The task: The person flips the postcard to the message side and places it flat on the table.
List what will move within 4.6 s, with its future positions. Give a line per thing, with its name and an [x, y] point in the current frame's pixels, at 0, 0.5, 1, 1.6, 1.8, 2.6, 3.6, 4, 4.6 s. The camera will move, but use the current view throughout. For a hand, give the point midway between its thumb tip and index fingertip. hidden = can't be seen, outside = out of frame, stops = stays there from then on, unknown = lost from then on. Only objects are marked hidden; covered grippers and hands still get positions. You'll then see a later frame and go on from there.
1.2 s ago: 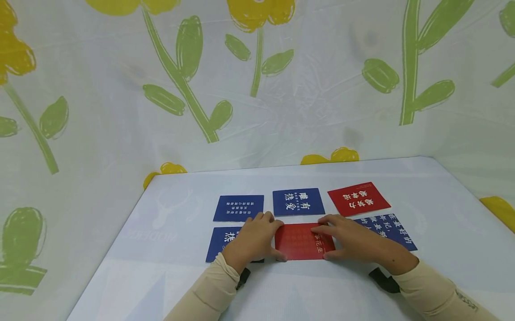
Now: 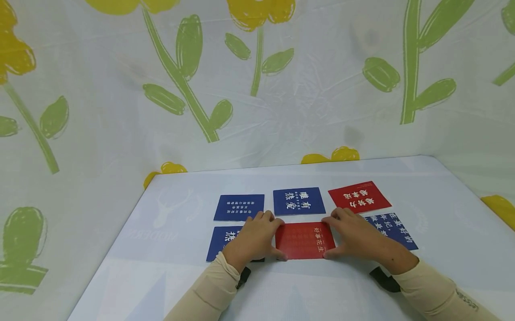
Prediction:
left hand: [284, 243] [282, 242] [282, 241] [283, 241] [284, 240] [283, 239] [281, 236] [283, 234] [280, 230]
right hand: [322, 242] [322, 242] [321, 240] [322, 238] [322, 238] [322, 238] [322, 234] [322, 233] [322, 229]

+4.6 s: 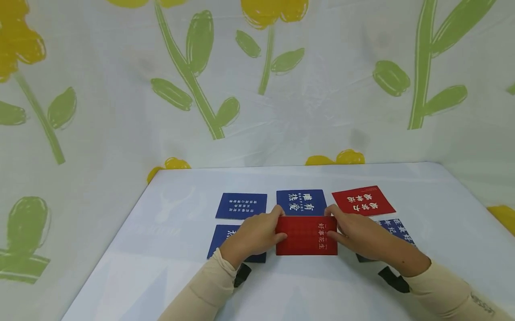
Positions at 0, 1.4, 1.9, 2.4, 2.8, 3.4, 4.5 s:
left hand: [284, 230] [284, 233] [283, 235] [282, 238] [280, 241] [288, 251] [291, 251]
right hand: [327, 231] [331, 236] [333, 240] [333, 244] [333, 251] [329, 252] [329, 257]

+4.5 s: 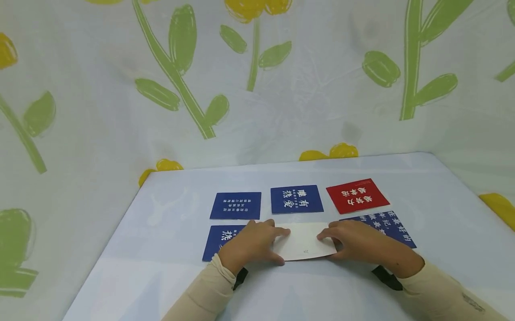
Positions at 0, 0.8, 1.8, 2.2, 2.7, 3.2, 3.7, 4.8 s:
right hand: [324, 254] [323, 255] [322, 255] [322, 255] [321, 253] [321, 237] [313, 208] [303, 204]

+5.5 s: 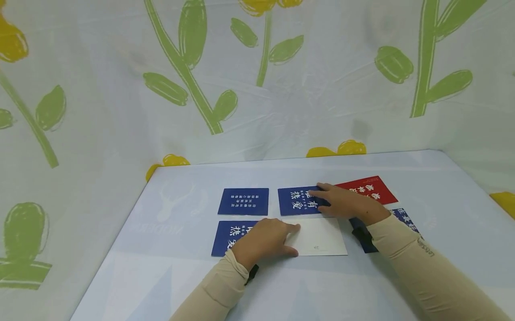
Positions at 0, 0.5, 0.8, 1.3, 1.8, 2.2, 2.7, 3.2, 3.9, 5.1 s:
left hand: [298, 243] [299, 243] [299, 242] [298, 237] [294, 204] [292, 201] [287, 202] unknown

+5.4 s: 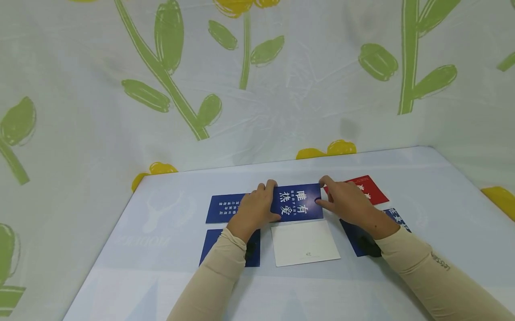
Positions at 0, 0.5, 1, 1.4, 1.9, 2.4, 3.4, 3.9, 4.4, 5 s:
left hand: [277, 202] [272, 200] [270, 206] [269, 205] [277, 210] [278, 211] [275, 212] stops
right hand: [318, 197] [317, 197] [318, 201] [319, 202] [319, 206] [314, 209] [314, 210] [314, 211] stops

